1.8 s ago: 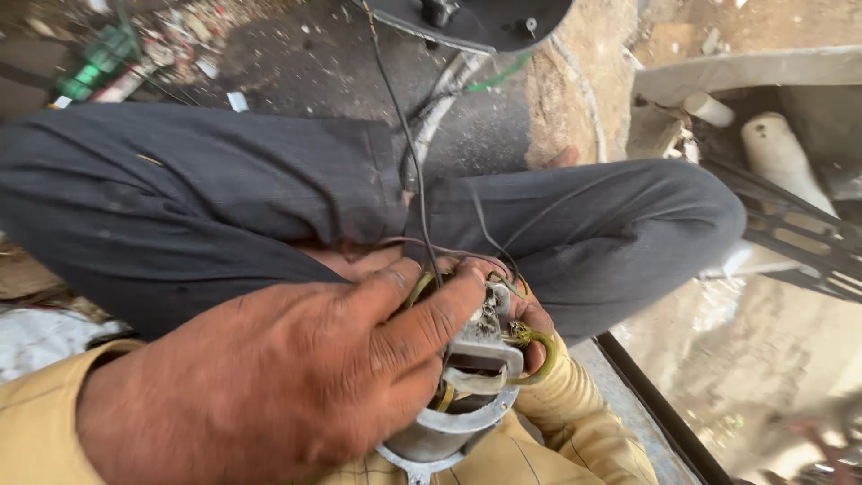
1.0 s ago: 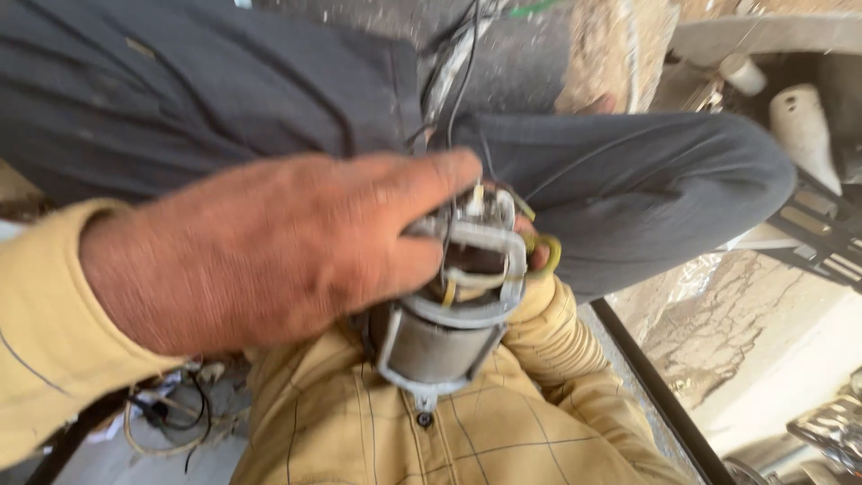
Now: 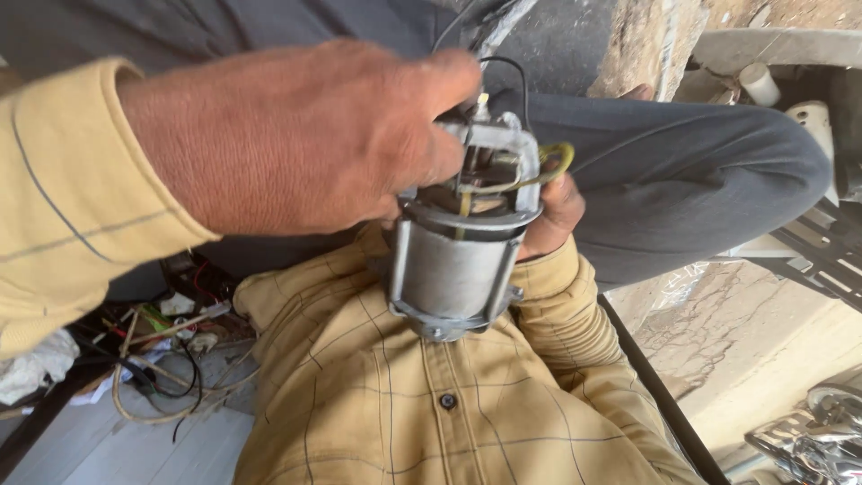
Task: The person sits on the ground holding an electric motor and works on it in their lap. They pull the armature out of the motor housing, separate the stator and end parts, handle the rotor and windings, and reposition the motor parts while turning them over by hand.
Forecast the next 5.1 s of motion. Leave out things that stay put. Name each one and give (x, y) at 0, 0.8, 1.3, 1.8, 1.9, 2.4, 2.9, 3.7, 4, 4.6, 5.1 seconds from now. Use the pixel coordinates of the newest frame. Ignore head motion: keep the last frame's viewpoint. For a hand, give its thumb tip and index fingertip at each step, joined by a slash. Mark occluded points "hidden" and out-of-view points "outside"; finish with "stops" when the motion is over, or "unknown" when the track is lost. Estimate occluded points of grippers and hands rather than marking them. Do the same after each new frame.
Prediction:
metal electric motor: (461, 229) (482, 268) (493, 272) (491, 165) (495, 167) (509, 171) (507, 179) (543, 187) (545, 134) (553, 146) (550, 143)
left hand: (404, 207)/(398, 173) (464, 237)/(404, 230) (431, 261)/(456, 232) (445, 288)/(422, 126) (442, 286)/(431, 112) (430, 277)/(449, 112) (464, 284)/(439, 100) (527, 315)/(469, 92) (540, 300)/(487, 103) (573, 237)/(624, 176) (555, 230)/(631, 166)
right hand: (555, 180)/(507, 149) (575, 219)/(512, 180) (581, 232)/(521, 172) (585, 209)/(580, 108) (589, 223)/(592, 99) (613, 254)/(602, 27) (571, 249)/(572, 39) (631, 255)/(579, 48) (669, 114)/(543, 29) (622, 107)/(531, 48) (614, 101)/(530, 51)

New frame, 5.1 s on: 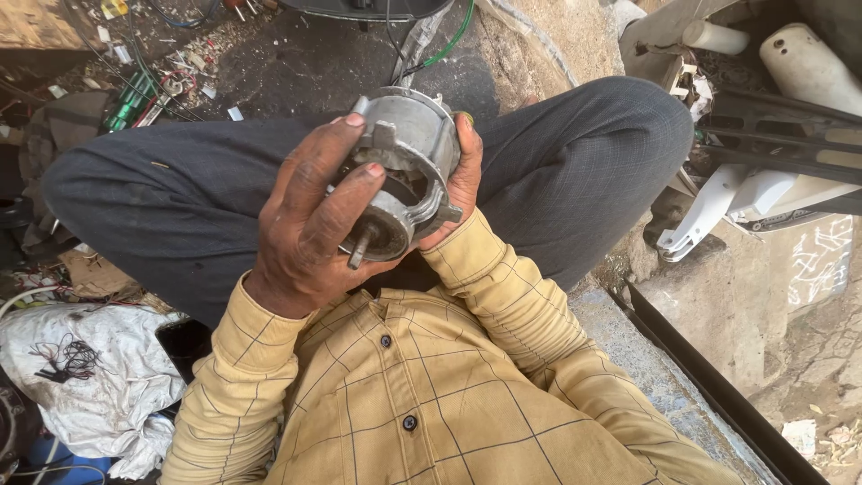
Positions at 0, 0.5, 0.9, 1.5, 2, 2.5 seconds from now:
metal electric motor: (397, 172) (412, 150) (497, 107) (390, 39) (353, 61) (335, 26)
left hand: (421, 237)/(377, 172) (428, 235)/(390, 125) outside (202, 262)/(194, 253) (180, 265)/(162, 247) (44, 253)/outside
right hand: (472, 119)/(385, 112) (470, 99)/(400, 87) (488, 76)/(421, 56) (376, 32)/(306, 21) (360, 31)/(288, 22) outside

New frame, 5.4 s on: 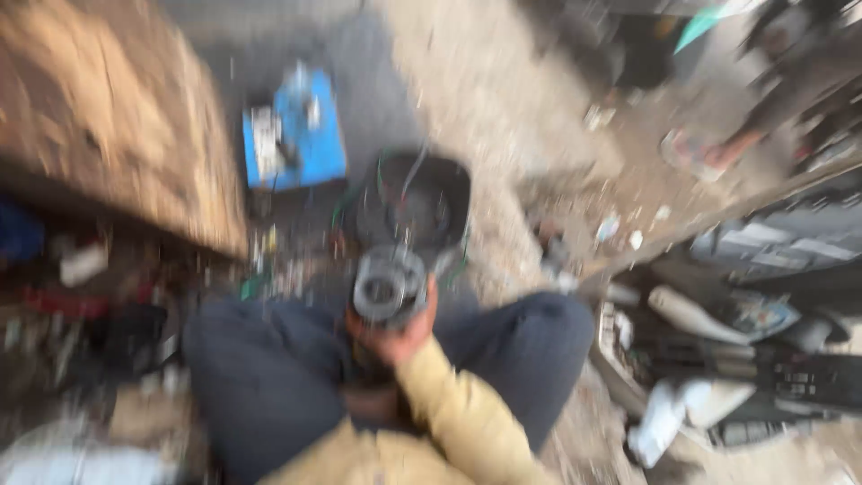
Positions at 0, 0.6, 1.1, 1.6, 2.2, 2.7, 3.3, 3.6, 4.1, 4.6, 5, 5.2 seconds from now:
metal electric motor: (391, 290) (394, 283) (399, 287) (396, 286) (393, 293) (394, 298) (385, 302) (384, 305) (383, 313) (372, 341) (364, 348) (360, 344)
blue-handled pliers: hidden (321, 336) (331, 374) (153, 471) hidden hidden (286, 269) stops
left hand: (67, 379)/(93, 376) (326, 384)/(326, 395) (354, 364)/(335, 351) (321, 325)/(313, 334) (310, 315)/(291, 328) (332, 266)/(309, 245) (386, 343)/(327, 276) (385, 344)/(333, 282) (330, 352)/(346, 314) (301, 350)/(357, 322) (325, 345)/(362, 317) (323, 343)/(362, 315)
right hand: (433, 276)/(380, 268) (443, 278)/(387, 266) (439, 272)/(390, 258) (441, 276)/(383, 263) (440, 276)/(392, 262) (448, 282)/(405, 264) (444, 294)/(408, 274) (441, 296)/(405, 276) (407, 330)/(405, 269) (366, 374)/(382, 282) (367, 352)/(373, 288) (357, 353)/(387, 279)

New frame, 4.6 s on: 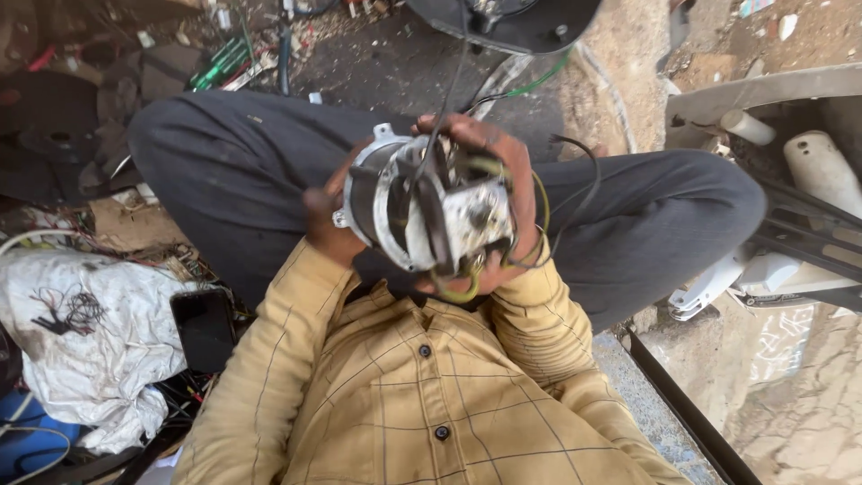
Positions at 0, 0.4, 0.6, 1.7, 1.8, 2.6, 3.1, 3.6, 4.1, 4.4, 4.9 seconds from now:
metal electric motor: (428, 205) (413, 207) (410, 206) (366, 214) (365, 213) (254, 217) (312, 189) (348, 170) (423, 139) (403, 152) (351, 200)
left hand: (319, 197)/(396, 142) (351, 179)/(401, 131) (349, 179)/(402, 129) (324, 191)/(377, 143) (321, 189)/(374, 140) (232, 188)/(284, 120) (235, 164)/(286, 92) (212, 174)/(272, 81) unknown
right hand: (430, 285)/(465, 126) (430, 247)/(442, 124) (419, 260)/(476, 121) (359, 294)/(438, 175) (355, 288)/(430, 172) (621, 225)/(640, 159) (286, 273)/(318, 166) (347, 213)/(372, 144) (398, 188)/(447, 98) (382, 194)/(425, 104) (335, 257)/(356, 140)

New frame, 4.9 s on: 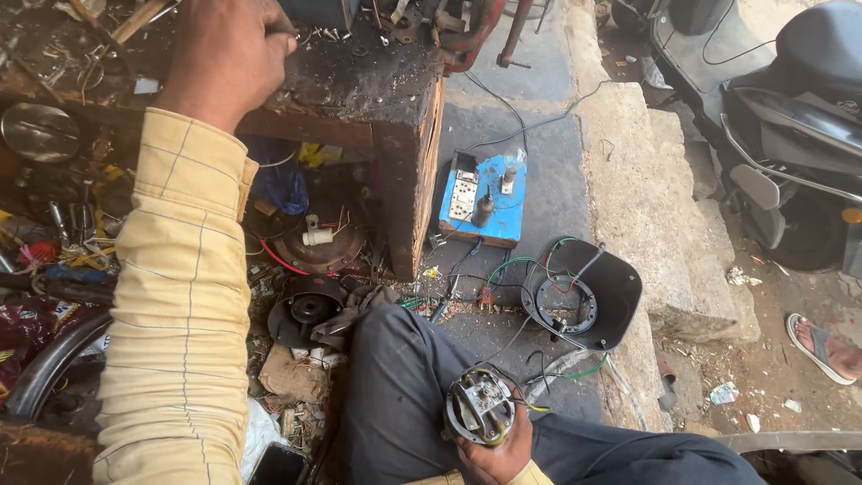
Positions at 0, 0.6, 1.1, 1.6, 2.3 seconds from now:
metal electric motor: (481, 406) (471, 418) (443, 399) (455, 450) (457, 453)
left hand: (296, 35)/(292, 36) (425, 333)/(429, 326) (507, 449)/(511, 432) (482, 415)/(499, 402) (490, 414)/(487, 413)
right hand: (462, 441)/(491, 372) (465, 458)/(472, 386) (449, 464)/(471, 403) (438, 476)/(462, 410) (436, 477)/(461, 410)

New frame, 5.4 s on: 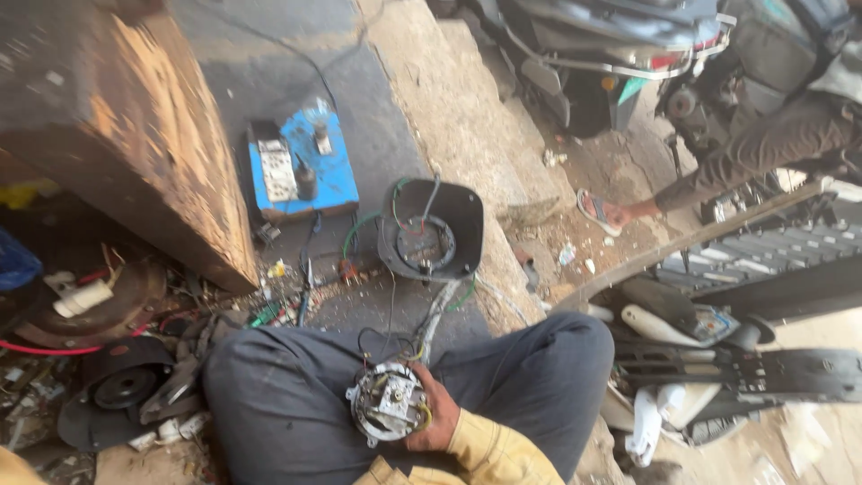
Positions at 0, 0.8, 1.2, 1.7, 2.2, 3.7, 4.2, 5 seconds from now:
metal electric motor: (388, 403) (392, 410) (393, 410) (394, 409) (395, 407) (403, 389) (493, 311) (501, 300)
round black plastic cover: (119, 389) (119, 389) (119, 389) (119, 389) (119, 389) (119, 389) (94, 439) (438, 315)
left hand: (69, 237)/(12, 216) (358, 433)/(349, 405) (361, 435)/(352, 398) (365, 432)/(345, 395) (368, 431)/(342, 389) (125, 389)/(81, 345) (147, 429)/(144, 391) (444, 353)/(456, 333)
right hand: (395, 448)/(386, 365) (407, 456)/(397, 371) (405, 457)/(396, 371) (408, 455)/(396, 370) (412, 454)/(397, 369) (413, 439)/(405, 374) (504, 356)/(507, 296) (504, 344)/(509, 296)

